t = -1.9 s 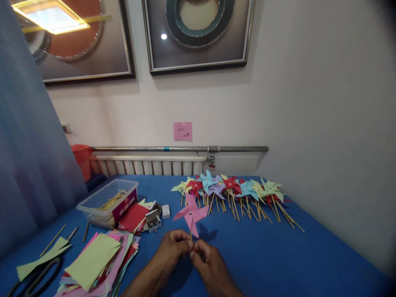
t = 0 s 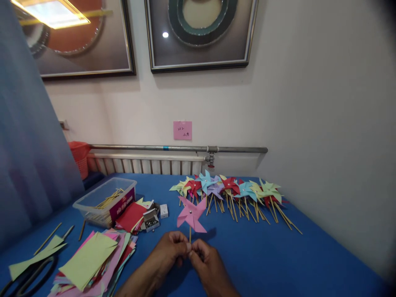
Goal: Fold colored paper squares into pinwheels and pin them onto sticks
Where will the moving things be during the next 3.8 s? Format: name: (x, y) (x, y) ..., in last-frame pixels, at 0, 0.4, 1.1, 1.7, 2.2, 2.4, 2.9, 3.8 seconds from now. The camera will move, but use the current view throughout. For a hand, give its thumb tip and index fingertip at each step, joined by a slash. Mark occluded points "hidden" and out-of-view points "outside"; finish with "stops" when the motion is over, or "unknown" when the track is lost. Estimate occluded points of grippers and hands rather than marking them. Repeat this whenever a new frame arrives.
pink paper pinwheel on a stick: (191, 214) (195, 212) (235, 197) (251, 194) (263, 192) stops
left hand: (191, 245)/(188, 248) (190, 244)/(183, 247) (181, 247)/(183, 251) (182, 250)/(184, 253) (182, 250)/(185, 253) (180, 245)/(182, 250) (129, 214)/(130, 217) (123, 216)/(126, 216)
right hand: (186, 248)/(188, 259) (194, 244)/(196, 254) (239, 224)/(235, 230) unknown

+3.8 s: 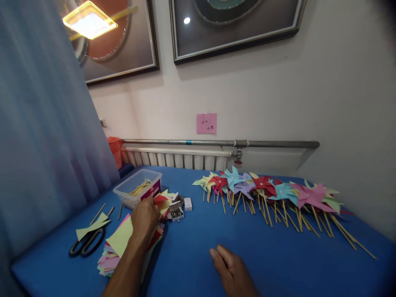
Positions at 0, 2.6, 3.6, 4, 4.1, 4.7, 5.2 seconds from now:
red paper square: (159, 201) (221, 250) (218, 249) stops
left hand: (152, 205)/(154, 205) (210, 235)/(215, 242) (213, 234)/(207, 241) (216, 239)/(208, 243) (216, 238)/(208, 242) (218, 232)/(207, 241) (218, 234)/(206, 241)
right hand: (208, 247)/(223, 267) (221, 235)/(213, 238) (217, 242)/(215, 238) (216, 241)/(212, 237) stops

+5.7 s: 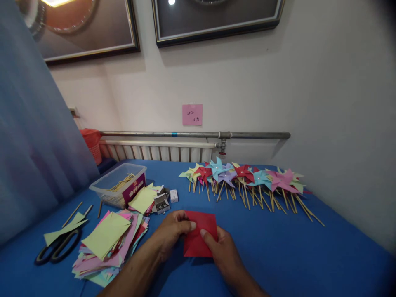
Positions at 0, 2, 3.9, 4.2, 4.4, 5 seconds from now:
red paper square: (200, 234) (204, 229) (207, 234) (207, 234) (207, 234) (207, 228)
left hand: (199, 225)/(195, 224) (200, 228)/(195, 222) (196, 225)/(206, 237) (195, 225)/(204, 236) (194, 228)/(205, 236) (197, 218)/(194, 217)

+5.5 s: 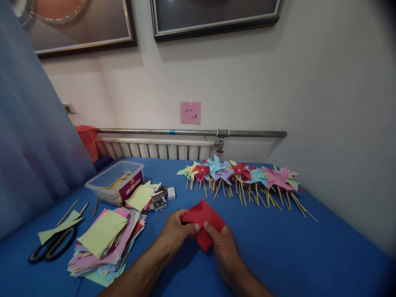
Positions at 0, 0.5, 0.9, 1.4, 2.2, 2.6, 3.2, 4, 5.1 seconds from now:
left hand: (203, 226)/(196, 220) (200, 223)/(194, 219) (200, 223)/(195, 219) (190, 215)/(194, 213) (193, 220)/(202, 228) (193, 222)/(201, 229) (192, 222)/(200, 228) (187, 217)/(196, 220) (195, 231)/(195, 220)
right hand: (202, 218)/(199, 220) (203, 218)/(196, 220) (202, 218)/(197, 218) (199, 221)/(195, 223) (199, 220)/(195, 225) (198, 221)/(193, 223) (198, 221)/(192, 222) (197, 222)/(195, 223) (196, 230)/(193, 223)

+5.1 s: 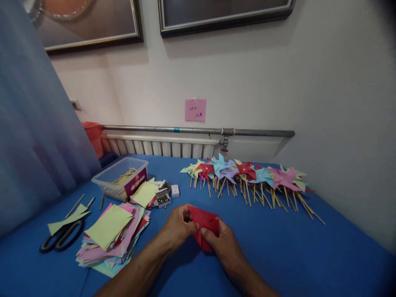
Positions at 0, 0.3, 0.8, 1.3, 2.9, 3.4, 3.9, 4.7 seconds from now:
red paper square: (204, 226) (204, 226) (200, 234) (201, 231) (205, 219) (209, 219) stops
left hand: (200, 228)/(199, 218) (202, 225)/(200, 214) (193, 235)/(201, 221) (194, 236)/(201, 225) (195, 209)/(193, 210) (199, 218)/(202, 224) stops
right hand: (200, 228)/(197, 220) (202, 227)/(202, 219) (200, 239)/(197, 220) (201, 235)/(199, 218) (203, 219)/(201, 216) stops

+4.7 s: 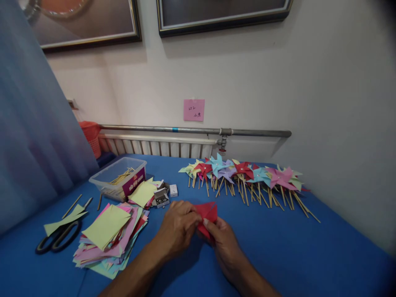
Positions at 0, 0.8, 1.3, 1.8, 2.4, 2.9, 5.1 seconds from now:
red paper square: (207, 219) (203, 217) (200, 219) stops
left hand: (199, 218)/(201, 225) (198, 212)/(192, 219) (201, 219)/(192, 223) (202, 218)/(194, 221) (200, 223)/(196, 217) (201, 223)/(197, 216) (193, 209)/(192, 211)
right hand: (202, 216)/(198, 218) (202, 217)/(198, 216) (198, 220)/(193, 219) (198, 222)/(194, 218) (198, 219)/(192, 216) (196, 222)/(192, 217) (201, 218)/(199, 222)

